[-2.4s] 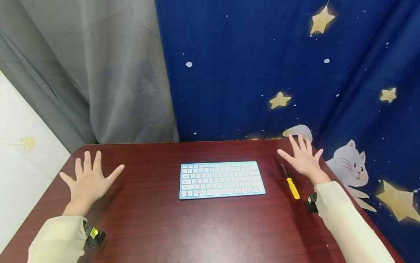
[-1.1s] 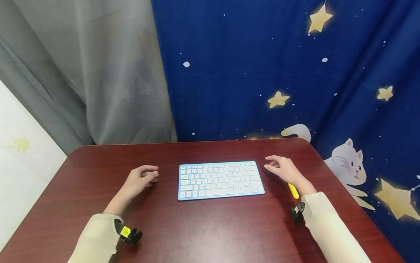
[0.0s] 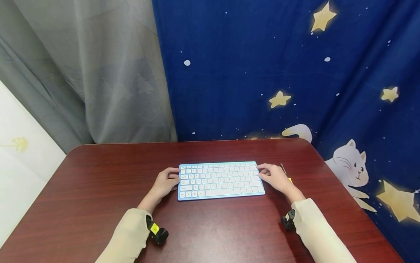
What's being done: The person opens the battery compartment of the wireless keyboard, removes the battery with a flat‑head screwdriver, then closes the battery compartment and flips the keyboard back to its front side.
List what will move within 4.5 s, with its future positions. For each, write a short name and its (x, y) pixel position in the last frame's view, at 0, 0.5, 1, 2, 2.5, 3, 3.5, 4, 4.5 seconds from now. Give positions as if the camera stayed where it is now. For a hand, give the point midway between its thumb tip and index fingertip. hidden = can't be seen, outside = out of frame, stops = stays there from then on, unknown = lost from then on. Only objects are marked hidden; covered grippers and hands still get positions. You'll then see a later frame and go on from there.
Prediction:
light blue wireless keyboard: (220, 180) (220, 180) (220, 180) (221, 177) (218, 174) (216, 172) (216, 170) (213, 168) (211, 166)
left hand: (176, 175) (176, 175) (176, 175) (175, 170) (171, 164) (170, 162) (169, 158) (166, 155) (163, 152)
right hand: (254, 171) (255, 171) (255, 171) (256, 168) (254, 166) (253, 166) (251, 165) (247, 164) (243, 164)

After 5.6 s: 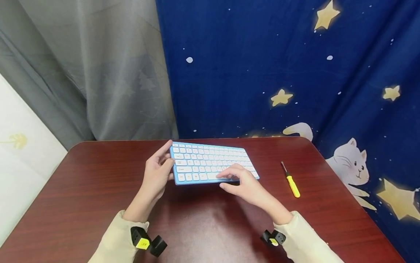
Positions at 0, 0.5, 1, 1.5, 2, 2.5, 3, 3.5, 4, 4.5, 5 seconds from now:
light blue wireless keyboard: (213, 164) (213, 162) (214, 158) (213, 155) (212, 150) (211, 148) (217, 145) (219, 144) (221, 143) (224, 139) (225, 137)
left hand: (168, 150) (171, 148) (175, 144) (179, 140) (185, 134) (191, 128) (198, 120) (202, 119) (203, 123) (203, 134) (204, 148)
right hand: (214, 181) (211, 182) (215, 176) (220, 171) (223, 167) (225, 165) (227, 160) (230, 158) (231, 155) (232, 151) (232, 150)

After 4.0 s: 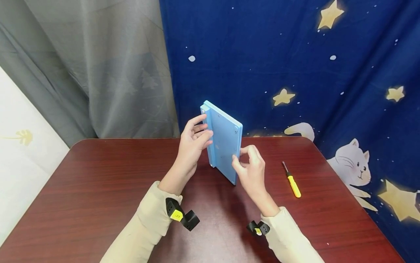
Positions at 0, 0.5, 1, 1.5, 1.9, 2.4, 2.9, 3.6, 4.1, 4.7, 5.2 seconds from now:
light blue wireless keyboard: (222, 142) (226, 139) (226, 137) (228, 134) (229, 133) (231, 132) (238, 133) (239, 137) (237, 139) (231, 143) (227, 149)
left hand: (205, 123) (204, 134) (206, 147) (206, 158) (204, 164) (200, 167) (200, 164) (196, 160) (192, 161) (186, 162) (182, 163)
right hand: (232, 155) (234, 151) (234, 150) (235, 147) (237, 145) (239, 141) (248, 140) (253, 141) (253, 144) (253, 149) (265, 144)

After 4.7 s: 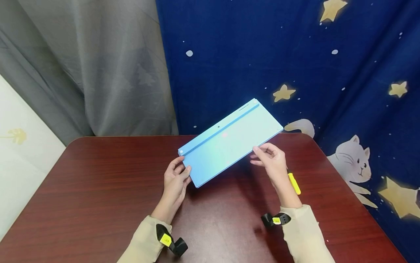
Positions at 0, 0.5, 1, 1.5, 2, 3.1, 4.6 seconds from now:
light blue wireless keyboard: (230, 142) (226, 148) (226, 156) (227, 165) (230, 172) (229, 174) (228, 176)
left hand: (184, 162) (179, 164) (180, 164) (183, 166) (187, 168) (188, 170) (200, 163)
right hand: (252, 149) (265, 144) (267, 145) (262, 156) (262, 164) (261, 170) (259, 171)

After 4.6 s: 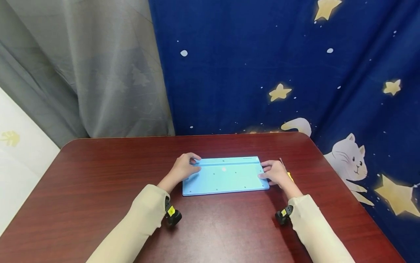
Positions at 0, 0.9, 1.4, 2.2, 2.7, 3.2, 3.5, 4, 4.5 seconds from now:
left hand: (197, 164) (231, 162) (236, 160) (243, 159) stops

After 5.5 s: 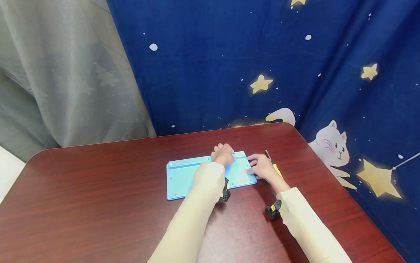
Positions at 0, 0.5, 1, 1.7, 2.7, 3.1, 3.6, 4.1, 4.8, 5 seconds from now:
light blue battery cover: (235, 154) (233, 154) (232, 154) (228, 151) (211, 151) stops
left hand: (230, 157) (229, 156) (227, 154) (220, 149) (203, 149) (202, 149) (202, 149) (202, 149) (203, 148) (205, 149)

